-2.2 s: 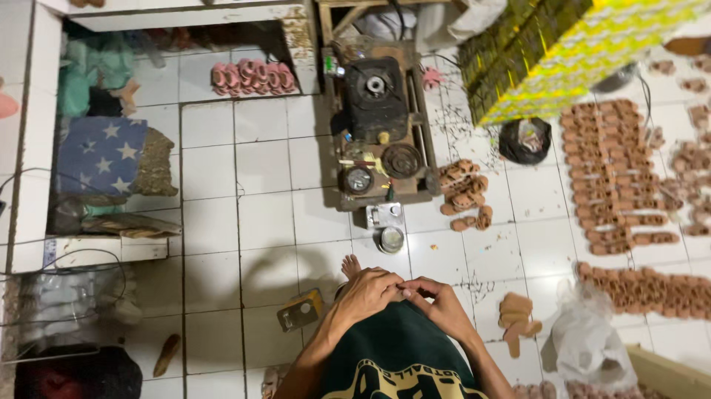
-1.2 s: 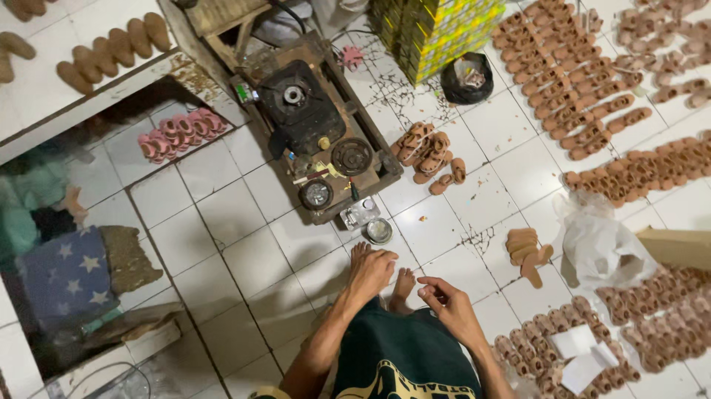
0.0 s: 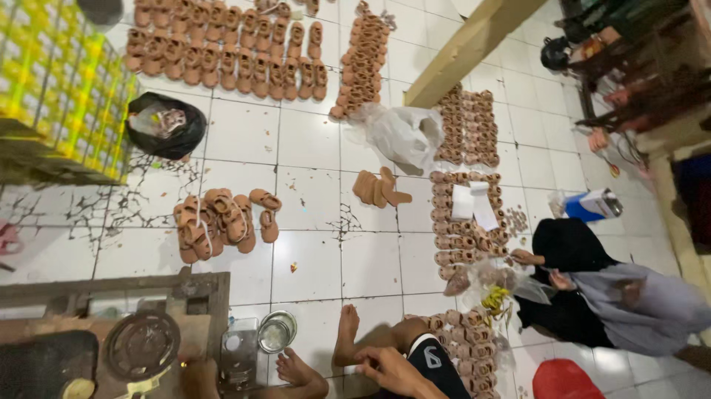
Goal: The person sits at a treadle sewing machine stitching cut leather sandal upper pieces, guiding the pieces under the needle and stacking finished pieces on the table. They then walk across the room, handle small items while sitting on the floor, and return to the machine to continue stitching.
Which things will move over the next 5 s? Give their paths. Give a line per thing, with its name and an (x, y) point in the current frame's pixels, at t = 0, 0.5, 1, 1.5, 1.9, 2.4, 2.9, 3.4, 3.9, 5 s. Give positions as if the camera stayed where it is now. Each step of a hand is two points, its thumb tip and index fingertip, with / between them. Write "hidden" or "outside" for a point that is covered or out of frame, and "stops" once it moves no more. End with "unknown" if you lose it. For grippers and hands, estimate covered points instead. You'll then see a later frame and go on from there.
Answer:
dark-handled tool with red tip: hidden hidden (429, 219) (462, 118) (417, 35) outside outside outside outside outside
left hand: (202, 335)/(178, 362) (369, 320)/(374, 339) (413, 223)/(410, 243) (469, 115)/(470, 129) (433, 24)/(426, 32) outside outside outside outside outside
right hand: (360, 368)/(362, 359) (378, 313)/(370, 305) (464, 198)/(452, 206) (477, 111)/(469, 113) (438, 34)/(434, 39) outside outside outside outside outside

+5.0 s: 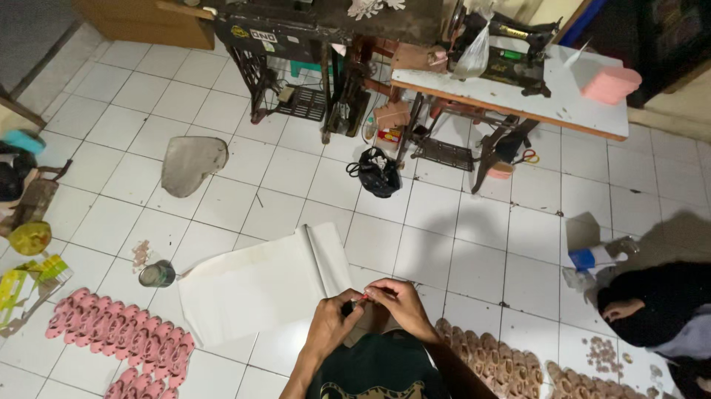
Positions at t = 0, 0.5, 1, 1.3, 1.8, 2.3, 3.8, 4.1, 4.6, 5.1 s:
dark-handled tool with red tip: (350, 306) (364, 242) (328, 159) (309, 143) (290, 133) (284, 142) (227, 102) (190, 51) (143, 20) outside
left hand: (360, 308)/(360, 301) (375, 236)/(376, 237) (335, 153)/(336, 152) (314, 131)/(316, 134) (293, 121)/(296, 123) (283, 129)/(288, 134) (222, 93)/(235, 98) (185, 50)/(193, 52) (137, 14)/(144, 19) outside
right hand: (370, 291)/(366, 287) (385, 228)/(383, 230) (348, 152)/(348, 152) (327, 137)/(326, 137) (302, 120)/(303, 123) (294, 127)/(293, 128) (233, 86)/(232, 88) (192, 44)/(183, 42) (145, 19)/(143, 24) outside

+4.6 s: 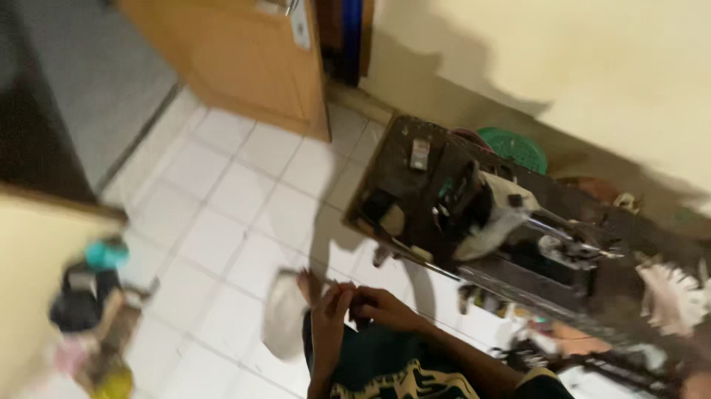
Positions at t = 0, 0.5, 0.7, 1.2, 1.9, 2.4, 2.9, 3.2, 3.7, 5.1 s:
dark-handled tool with red tip: (351, 301) (347, 221) (370, 237) (261, 291) (236, 342) outside outside (228, 335) (337, 258) (437, 59)
screwdriver with purple and red handle: hidden hidden hidden hidden hidden outside outside (223, 365) (328, 273) (441, 73)
left hand: (345, 296)/(348, 289) (346, 213)/(348, 221) (373, 221)/(371, 233) (295, 289)/(288, 292) (256, 356)/(256, 352) outside outside (243, 319)/(252, 321) (250, 218)/(260, 216) (432, 60)/(433, 71)
right hand: (357, 308)/(348, 304) (342, 234)/(340, 226) (364, 240)/(358, 242) (240, 287)/(246, 291) outside outside outside (224, 353)/(212, 343) (328, 259)/(326, 257) (442, 63)/(440, 71)

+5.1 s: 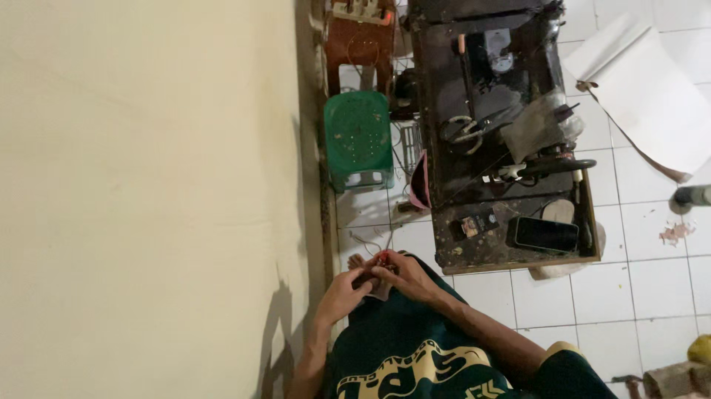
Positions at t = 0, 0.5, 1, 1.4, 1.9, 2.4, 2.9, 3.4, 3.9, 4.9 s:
dark-handled tool with red tip: (364, 276) (359, 218) hidden hidden hidden hidden hidden hidden hidden hidden
screwdriver with purple and red handle: (383, 260) (384, 195) (460, 116) (449, 128) (443, 131) (477, 124) (507, 65) (506, 54) stops
left hand: (374, 281)/(375, 271) (371, 219)/(371, 218) (439, 89)/(441, 71) (477, 73)/(496, 49) (473, 74)/(487, 57) (470, 66)/(474, 65) (490, 77)/(500, 82) (494, 75)/(502, 76) (491, 72)/(498, 74) (492, 78)/(499, 77)
right hand: (377, 268)/(375, 263) (378, 203)/(378, 192) (455, 118)/(469, 108) (445, 129)/(460, 119) (434, 143)/(450, 133) (465, 135)/(483, 134) (498, 68)/(521, 65) (497, 58)/(522, 49) (495, 52)/(518, 41) (496, 50)/(518, 43)

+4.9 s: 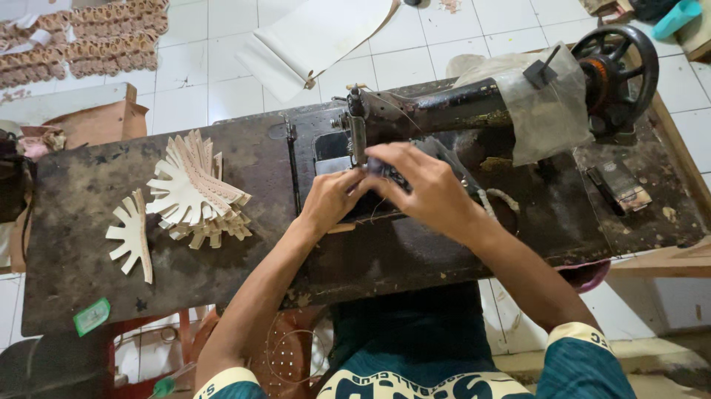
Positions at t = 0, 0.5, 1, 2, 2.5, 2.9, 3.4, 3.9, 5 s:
screwdriver with purple and red handle: (377, 166) (364, 166) (385, 170) (359, 78) (359, 77) (353, 78) stops
left hand: (370, 183)/(369, 173) (366, 182)/(363, 173) (372, 187)/(370, 173) (351, 154)/(360, 141) (347, 154)/(359, 138) (350, 154)/(360, 139) (352, 152)/(356, 135) (349, 154)/(357, 137) (353, 156)/(362, 139)
right hand: (371, 182)/(374, 149) (361, 181)/(358, 150) (373, 180)/(383, 154) (350, 87)/(358, 51) (351, 100)/(358, 55) (353, 107)/(344, 59) (353, 103)/(348, 67) (356, 106)/(350, 59) (367, 105)/(348, 57)

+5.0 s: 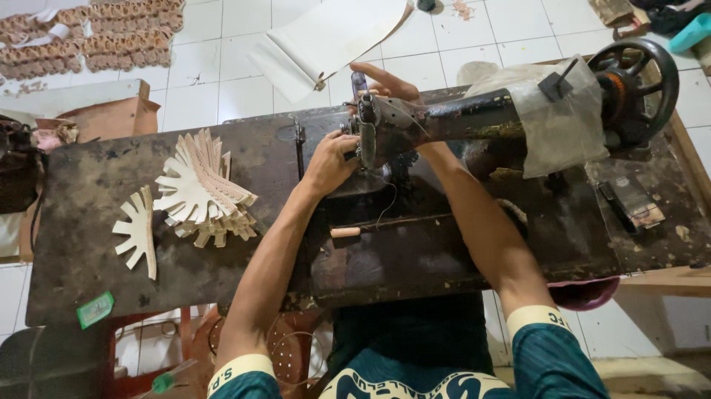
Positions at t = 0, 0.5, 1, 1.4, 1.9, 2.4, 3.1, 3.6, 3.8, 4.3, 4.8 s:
screwdriver with purple and red handle: (359, 85) (355, 90) (353, 90) (364, 85) (356, 84) (358, 82) (362, 77) (427, 177) (392, 172) (394, 159) (395, 175)
left hand: (360, 161)/(371, 144) (363, 161)/(370, 150) (361, 161)/(367, 149) (361, 161)/(368, 143) (361, 157)/(365, 143) (361, 159)/(368, 143) (362, 154)/(369, 136) (376, 183)/(379, 175) (380, 187)/(384, 175) (381, 181)/(390, 174) (378, 183)/(381, 171)
right hand: (377, 112)/(360, 63) (383, 120)/(348, 75) (363, 112)/(343, 74) (372, 116)/(349, 69) (374, 115)/(353, 65) (372, 115)/(356, 68) (371, 90)/(364, 63) (406, 189)/(431, 175) (372, 180)/(408, 166) (372, 166)/(405, 158) (370, 187)/(384, 162)

